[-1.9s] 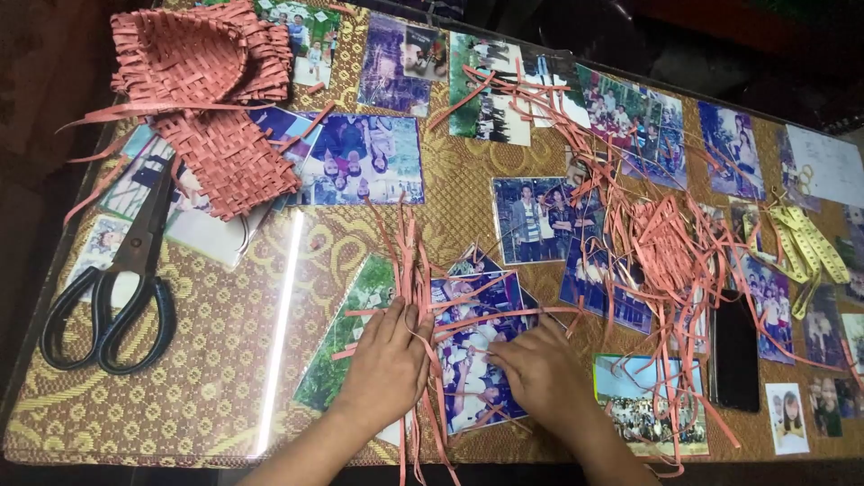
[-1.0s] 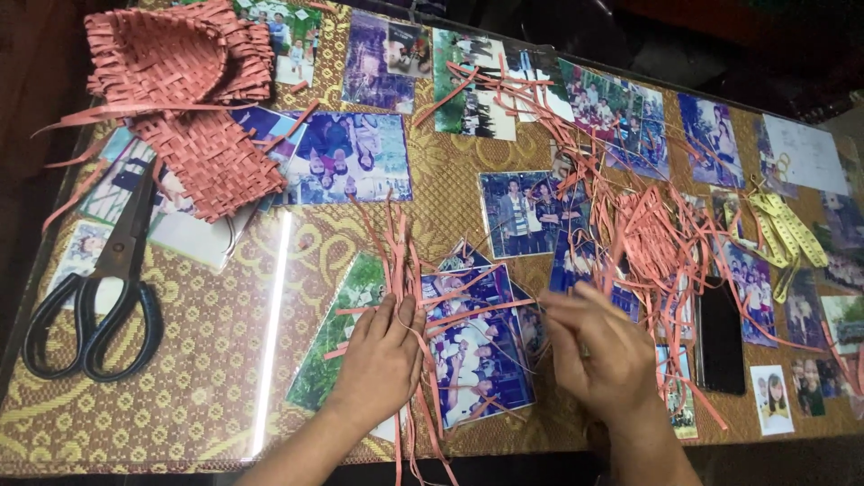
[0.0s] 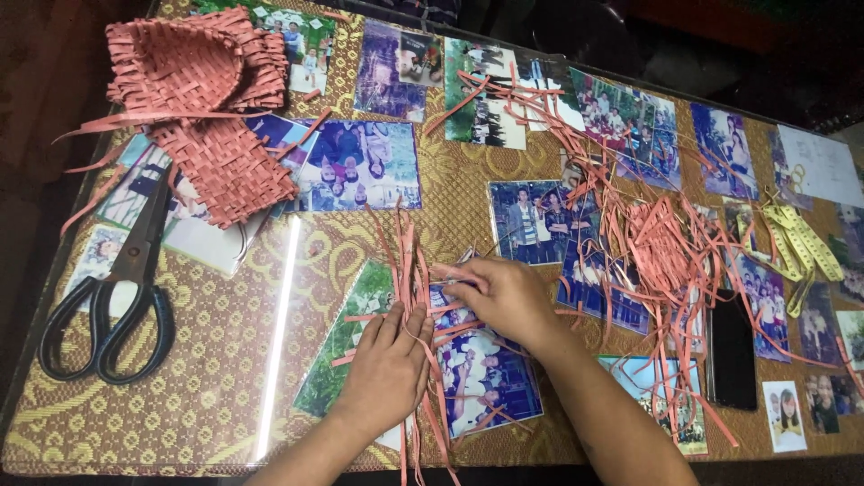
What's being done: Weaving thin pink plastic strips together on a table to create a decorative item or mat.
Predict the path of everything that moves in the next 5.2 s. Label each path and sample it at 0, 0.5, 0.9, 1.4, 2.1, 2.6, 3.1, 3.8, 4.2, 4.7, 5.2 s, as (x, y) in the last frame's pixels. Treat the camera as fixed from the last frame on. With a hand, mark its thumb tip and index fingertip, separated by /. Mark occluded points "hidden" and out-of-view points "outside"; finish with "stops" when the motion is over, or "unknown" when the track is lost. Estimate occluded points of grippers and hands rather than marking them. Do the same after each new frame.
single thin pink strip: (502, 289) (480, 246) (470, 224) (497, 308) (495, 295) (502, 305) (492, 304) (482, 304) (482, 303) (494, 297) (491, 300)
right hand: (448, 287)/(459, 286) (433, 261)/(437, 270) (430, 236)/(417, 241) (442, 293)/(451, 307) (451, 285)/(443, 285) (444, 294)/(443, 307) (422, 289)/(449, 307) (424, 294)/(435, 287) (433, 291)/(440, 296) (451, 288)/(454, 303) (437, 284)/(454, 296)

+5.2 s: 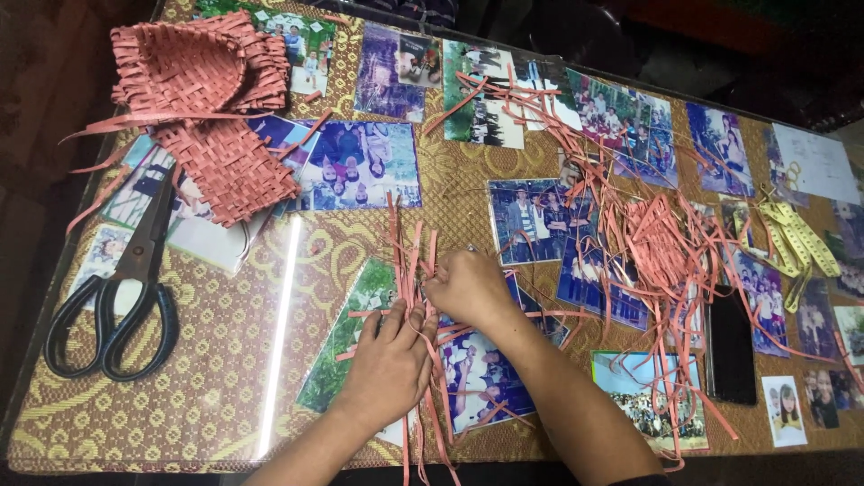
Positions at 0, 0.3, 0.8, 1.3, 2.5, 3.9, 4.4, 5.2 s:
right hand: (436, 281)/(452, 293) (438, 280)/(441, 294) (432, 283)/(430, 284) (445, 279)/(445, 288) (415, 287)/(419, 288) (420, 289)/(424, 297) (427, 288)/(429, 295) (426, 277)/(424, 289)

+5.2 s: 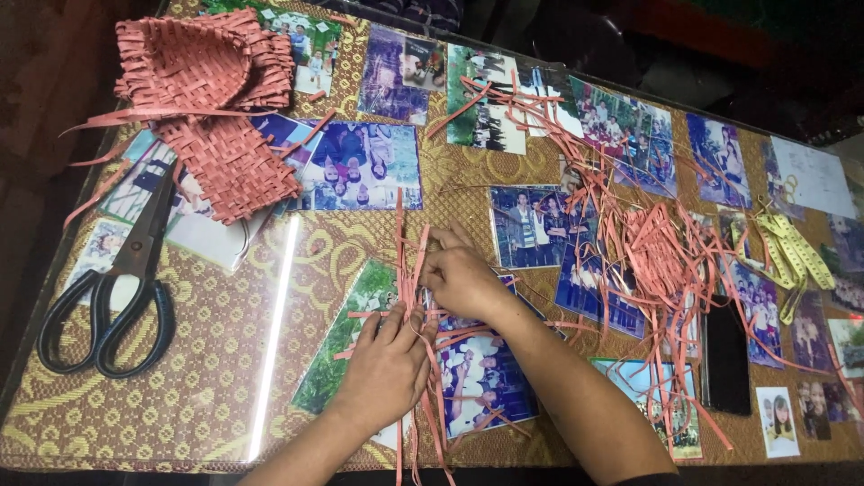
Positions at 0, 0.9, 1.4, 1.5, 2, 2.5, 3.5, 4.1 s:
single thin pink strip: (483, 304) (483, 307) (480, 307) (481, 307) (480, 309) (481, 305) (478, 287) (474, 289)
right hand: (428, 278)/(425, 291) (429, 282)/(425, 285) (431, 281)/(416, 286) (431, 277)/(423, 287) (415, 275)/(418, 283) (426, 277)/(413, 281) (468, 284)/(468, 275) (452, 283)/(458, 290)

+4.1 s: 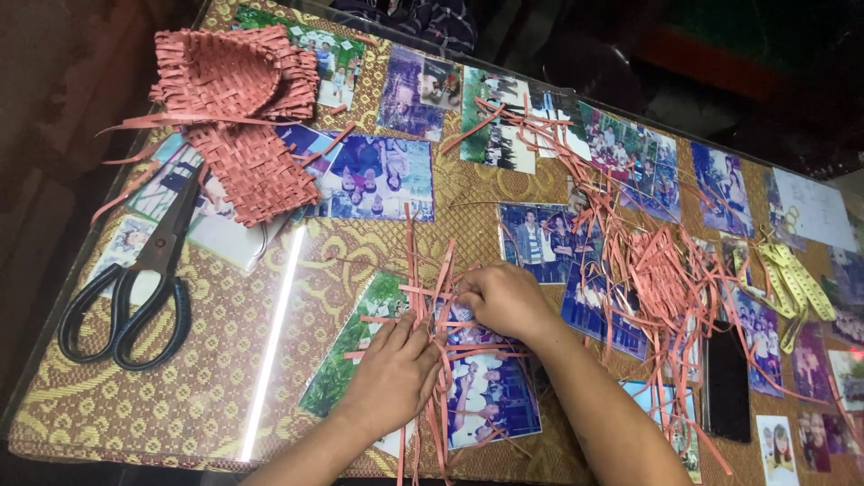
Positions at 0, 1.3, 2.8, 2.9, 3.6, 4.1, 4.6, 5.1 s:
single thin pink strip: (479, 304) (477, 321) (477, 321) (477, 321) (477, 321) (484, 304) (482, 302) (477, 315)
left hand: (441, 367)/(444, 336) (435, 373)/(441, 336) (433, 381)/(440, 342) (435, 384)/(440, 340) (435, 375)/(440, 337) (439, 374)/(443, 335) (444, 381)/(440, 338) (445, 379)/(444, 335)
right hand: (458, 297)/(463, 304) (415, 262)/(406, 269) (369, 306)/(362, 321) (362, 303)/(382, 312) (424, 253)/(411, 243) (485, 305)/(479, 298) (481, 316)/(479, 300) (500, 331)/(533, 266)

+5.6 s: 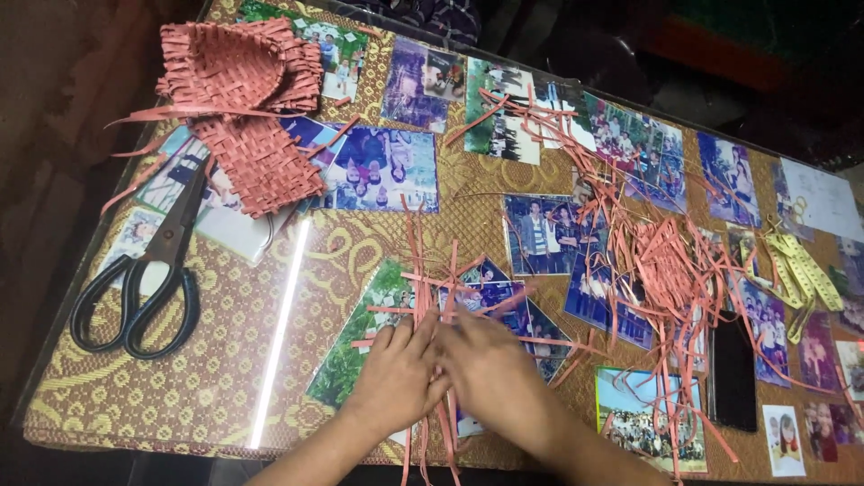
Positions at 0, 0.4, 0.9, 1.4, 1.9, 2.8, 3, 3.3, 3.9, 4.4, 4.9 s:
single thin pink strip: (481, 302) (481, 302) (484, 294) (477, 300) (470, 297) (471, 292) (469, 289) (468, 284) (457, 286) (454, 294) (454, 299)
right hand: (448, 360)/(434, 328) (467, 450)/(461, 442) (474, 296)/(469, 294) (481, 292)/(465, 294) (453, 286)/(460, 296) (464, 296)/(477, 307) (459, 291)/(474, 308) (463, 287)/(472, 287) (455, 280)/(461, 295) (456, 289)/(464, 305) (461, 293)/(456, 306)

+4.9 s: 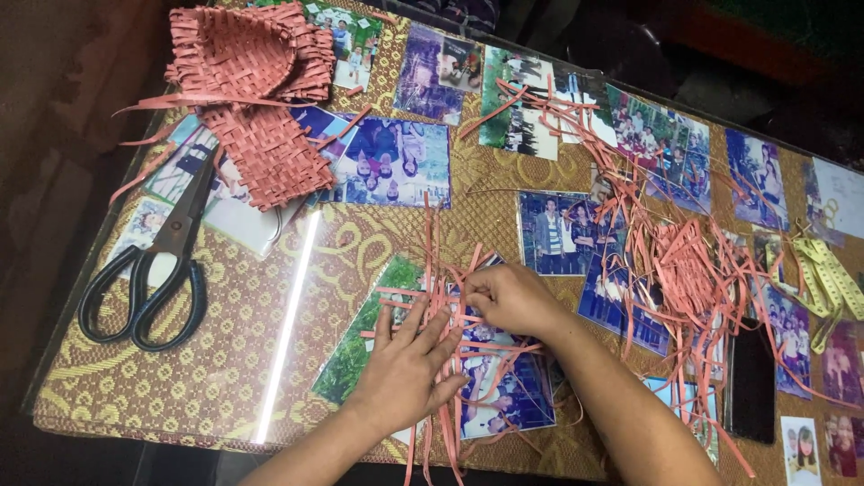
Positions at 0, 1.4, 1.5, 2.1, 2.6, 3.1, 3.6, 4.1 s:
left hand: (467, 380)/(462, 330) (471, 383)/(463, 334) (471, 383)/(461, 335) (472, 384)/(461, 334) (454, 365)/(452, 353) (429, 347)/(441, 314) (438, 342)/(432, 299) (439, 345)/(432, 299)
right hand: (474, 296)/(468, 309) (469, 297)/(466, 303) (469, 296)/(468, 307) (489, 308)/(471, 304) (451, 327)/(447, 304) (434, 351)/(447, 313) (436, 350)/(452, 313) (436, 349)/(453, 306)

